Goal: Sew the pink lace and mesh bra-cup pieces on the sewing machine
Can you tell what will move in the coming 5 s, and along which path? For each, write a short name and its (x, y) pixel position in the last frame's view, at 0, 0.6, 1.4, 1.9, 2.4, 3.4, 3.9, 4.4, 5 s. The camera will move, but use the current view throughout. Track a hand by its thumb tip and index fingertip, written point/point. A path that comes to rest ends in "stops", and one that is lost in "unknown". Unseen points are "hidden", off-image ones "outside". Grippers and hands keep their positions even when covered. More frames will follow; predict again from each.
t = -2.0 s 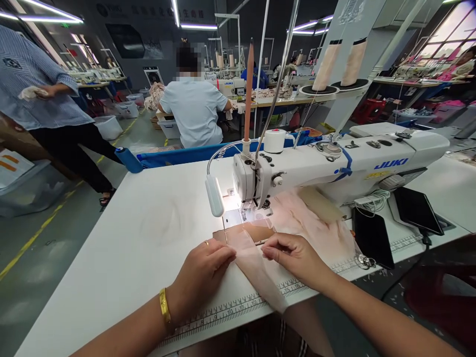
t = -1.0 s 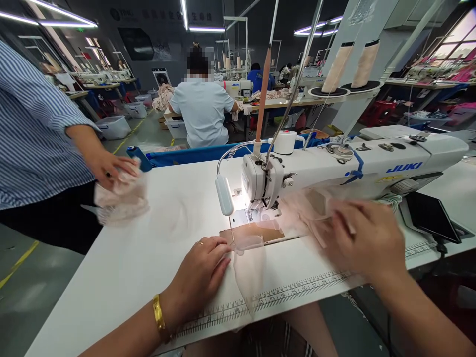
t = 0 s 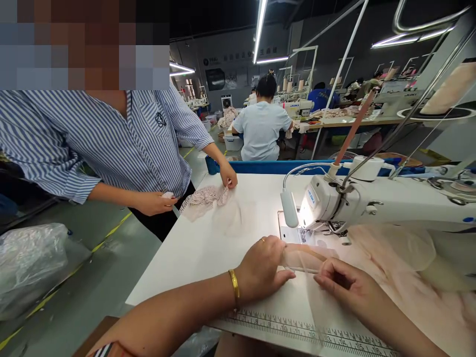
sheer pink mesh piece: (309, 280) (309, 275) (304, 277) (263, 262) (263, 264) hidden hidden hidden hidden
pile of pink mesh fabric: (409, 273) (409, 273) (409, 273) (409, 262) hidden (392, 259) stops
blue thread spool: (212, 166) (212, 166) (212, 166) (212, 166) (212, 166) (212, 166) hidden hidden (260, 184)
left hand: (294, 277)/(289, 254) (293, 260)/(294, 256) (269, 274)/(275, 265) (244, 245)/(239, 252) (255, 246)/(256, 243) (268, 180)/(263, 175) (225, 146)/(220, 143) (216, 146)/(211, 140) (261, 196)/(256, 185)
right hand: (315, 272)/(326, 287) (313, 268)/(306, 262) (316, 265)/(308, 266) (366, 256)/(355, 252) unknown

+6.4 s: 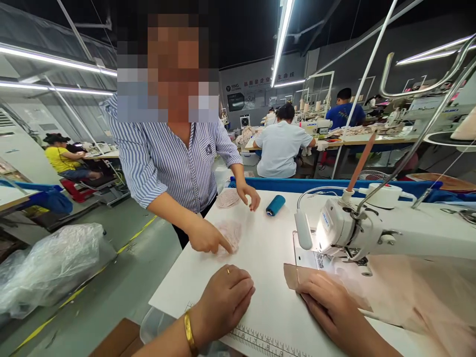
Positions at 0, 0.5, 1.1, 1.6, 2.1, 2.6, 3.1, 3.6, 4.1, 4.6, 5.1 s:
pile of pink mesh fabric: (416, 297) (416, 297) (416, 297) (416, 297) (416, 297) (416, 297) (433, 280) (452, 310) (433, 289) (454, 303) (434, 290)
pink lace bra cup: hidden (241, 251) (247, 270) (248, 272) (291, 307) (303, 314) (312, 308) (308, 298) (308, 294) stops
pink lace bra cup: hidden hidden hidden hidden (241, 266) (222, 258) stops
left hand: (249, 288)/(256, 291) (230, 271)/(234, 266) (236, 293)/(244, 292) (228, 284)/(230, 293) (243, 271)/(249, 263) (298, 277)/(289, 274) (316, 273)/(308, 273) (310, 260)/(304, 263) stops
right hand: (305, 293)/(300, 300) (305, 293)/(299, 296) (271, 294)/(259, 289) (274, 286)/(260, 277) (344, 339)/(322, 321) (328, 303)/(327, 301) (397, 293)/(398, 295) (332, 310)/(323, 301) (398, 279)/(381, 273) outside (401, 270)/(379, 259)

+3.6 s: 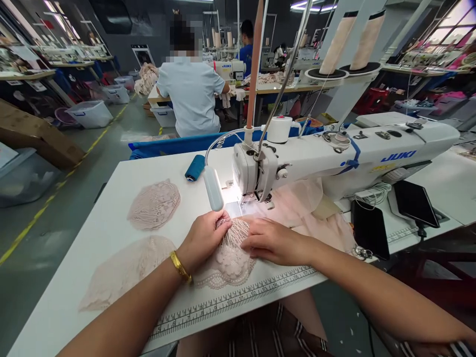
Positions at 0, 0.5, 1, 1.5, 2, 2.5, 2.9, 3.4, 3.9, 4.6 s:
pile of pink mesh fabric: (312, 213) (304, 204) (313, 207) (305, 203) (310, 210) (316, 204) stops
pink lace bra cup: (232, 256) (232, 252) (231, 251) (230, 253) (232, 254) (235, 257) (239, 257) (241, 257) (241, 256) (246, 257)
left hand: (230, 221)/(226, 226) (230, 221)/(226, 224) (230, 219)/(225, 225) (229, 221)/(224, 227) (230, 223)/(227, 228) (234, 224)/(232, 229) (238, 224)/(243, 229) (241, 224)/(240, 228) (242, 226)/(242, 223) (239, 221)/(235, 227)
right hand: (251, 254)/(244, 250) (288, 204)/(280, 204) (341, 187)/(339, 180) (290, 197)/(278, 194) (339, 211)/(326, 199) (240, 224)/(241, 225) (242, 226)/(240, 223) (245, 223)/(243, 229) (244, 222)/(243, 228) (248, 218)/(248, 222)

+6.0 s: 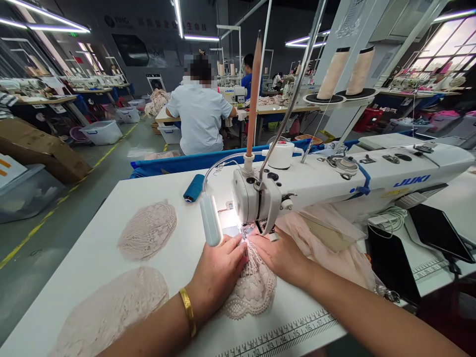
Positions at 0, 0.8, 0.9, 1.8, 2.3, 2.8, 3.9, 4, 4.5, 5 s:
pink lace bra cup: (251, 281) (251, 245) (249, 243) (250, 249) (251, 255) (247, 246) (249, 241) stops
left hand: (243, 252)/(249, 248) (236, 256)/(244, 251) (237, 250)/(247, 246) (249, 259)/(243, 267) (249, 275)/(254, 287) (247, 261)/(254, 269) (242, 243)/(248, 251) (243, 248)/(246, 252) (247, 242)/(246, 246) (248, 244)/(249, 251)
right hand: (256, 242)/(250, 247) (266, 235)/(259, 232) (267, 234)/(262, 232) (265, 236)/(264, 241) (263, 270)/(265, 274) (262, 256)/(264, 261) (257, 241)/(251, 247) (257, 241)/(251, 247) (256, 239)/(253, 244) (256, 237)/(253, 244)

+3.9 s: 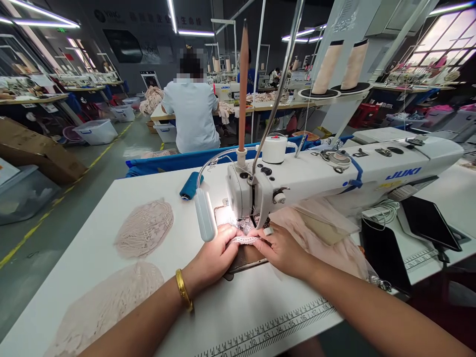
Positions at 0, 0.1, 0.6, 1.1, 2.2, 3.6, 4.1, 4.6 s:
pile of pink mesh fabric: (321, 233) (321, 233) (321, 233) (321, 233) (303, 228) (313, 246) stops
pink lace bra cup: (244, 236) (244, 237) (244, 235) (243, 235) (241, 228) (252, 243) (252, 242) (242, 241)
pink lace bra cup: (110, 305) (110, 305) (110, 305) (110, 305) (110, 305) (110, 305) (110, 305) (118, 341)
left hand: (238, 239)/(244, 247) (239, 244)/(242, 248) (243, 238)/(242, 242) (244, 239)/(245, 247) (236, 243)/(242, 243) (236, 262)/(236, 267) (243, 273)/(238, 274) outside
right hand: (253, 236)/(247, 242) (253, 236)/(247, 242) (251, 235)/(249, 239) (252, 232)/(249, 239) (359, 243)/(353, 227) unknown

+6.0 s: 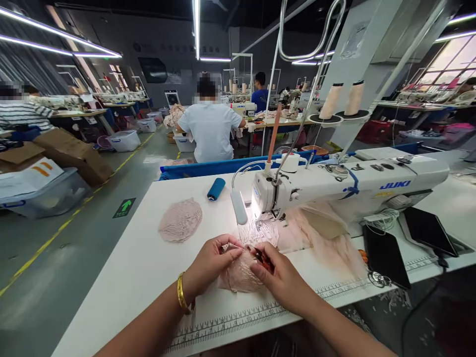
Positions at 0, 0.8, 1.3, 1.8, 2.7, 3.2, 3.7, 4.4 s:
thread snips: (260, 258) (257, 253) (255, 252) (254, 251) (249, 254) (255, 257) stops
left hand: (245, 250)/(243, 251) (245, 247)/(242, 247) (244, 248)/(242, 248) (245, 247)/(243, 247) (249, 253)/(243, 258) (249, 255)/(245, 261) stops

